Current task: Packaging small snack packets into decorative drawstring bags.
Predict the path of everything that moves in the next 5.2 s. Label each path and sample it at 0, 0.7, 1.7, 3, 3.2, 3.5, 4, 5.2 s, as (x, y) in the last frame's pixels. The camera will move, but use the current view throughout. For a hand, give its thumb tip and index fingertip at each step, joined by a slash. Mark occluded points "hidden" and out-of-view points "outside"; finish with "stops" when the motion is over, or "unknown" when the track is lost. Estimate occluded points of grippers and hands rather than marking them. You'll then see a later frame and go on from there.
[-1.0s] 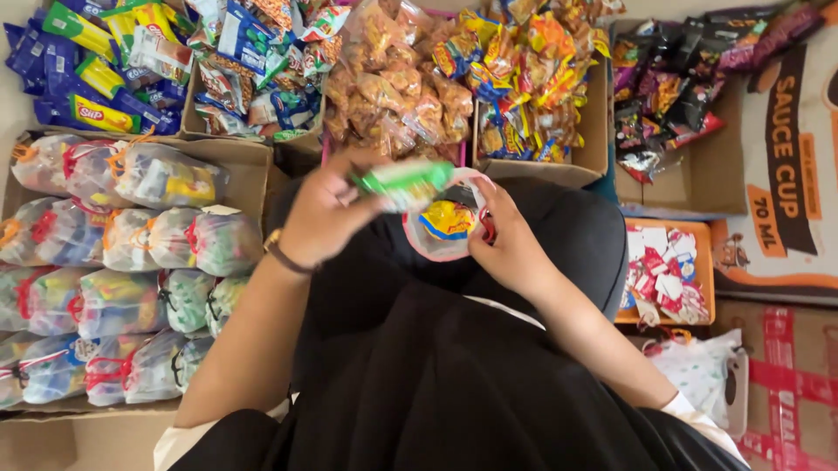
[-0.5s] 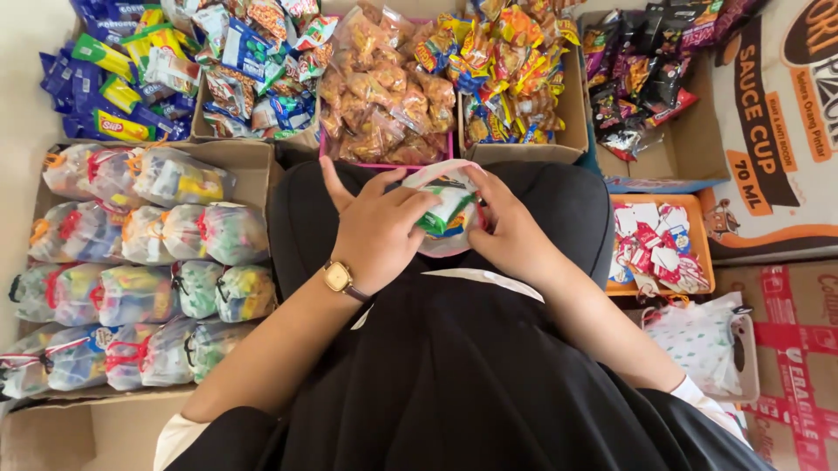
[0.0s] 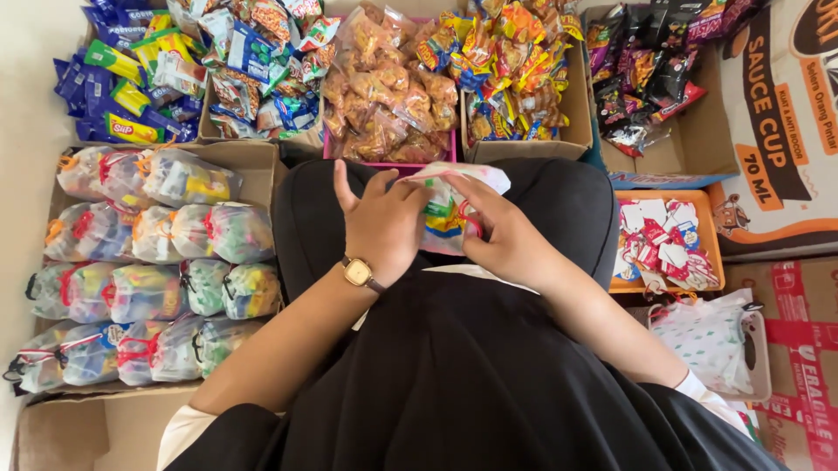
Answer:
patterned drawstring bag with red cords: (454, 209) (455, 196) (408, 171) (383, 155) (386, 166) (395, 180) (356, 234) (348, 239)
green and white snack packet: (439, 203) (431, 197) (403, 168) (375, 150) (377, 161) (387, 176) (339, 242) (340, 240)
dark blue snack packet: hidden hidden hidden (157, 84) (165, 86) (166, 87) (285, 222) (375, 238)
left hand: (417, 205)/(427, 195) (429, 216)/(420, 185) (264, 148)/(225, 125) (172, 114)/(136, 74) (171, 110)/(148, 84) (176, 110)/(155, 86) (260, 213)/(255, 193) (326, 266)/(309, 195)
right hand: (474, 240)/(449, 181) (473, 236)/(440, 177) (444, 182)/(420, 132) (423, 170)/(397, 109) (428, 181)/(402, 117) (444, 197)/(417, 133) (408, 251)/(376, 174) (392, 238)/(368, 191)

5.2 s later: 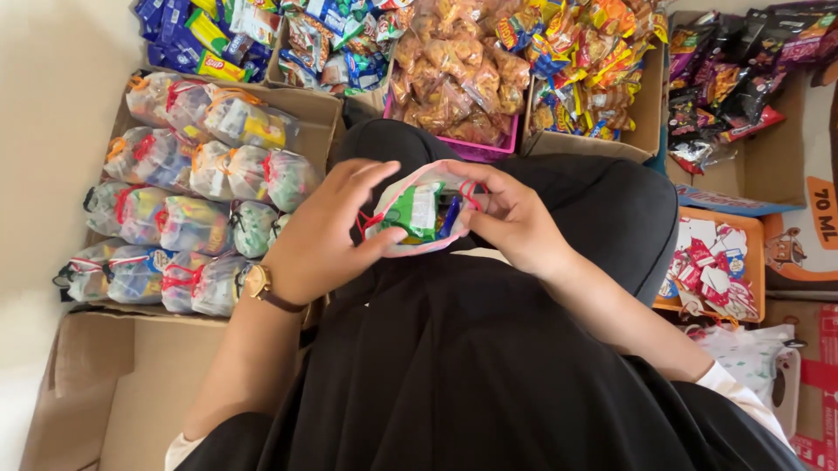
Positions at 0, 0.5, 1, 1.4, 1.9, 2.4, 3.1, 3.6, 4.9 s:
patterned drawstring bag with red cords: (422, 211) (419, 235) (412, 229) (421, 222) (413, 197) (399, 214) (437, 207) (513, 220) (628, 270)
left hand: (398, 234)/(398, 159) (361, 226)/(356, 237) (344, 218)/(350, 221) (316, 202)/(320, 223) (235, 172)/(255, 167) (306, 191)/(288, 149) (403, 236)/(417, 215) (448, 221)/(450, 211) (597, 262)/(600, 255)
right hand: (462, 218)/(448, 166) (477, 204)/(465, 192) (478, 212)/(481, 198) (491, 206)/(491, 193) (540, 180)/(537, 172) (456, 214)/(443, 206) (467, 237)/(466, 206) (564, 230)/(576, 201) (686, 329)/(678, 336)

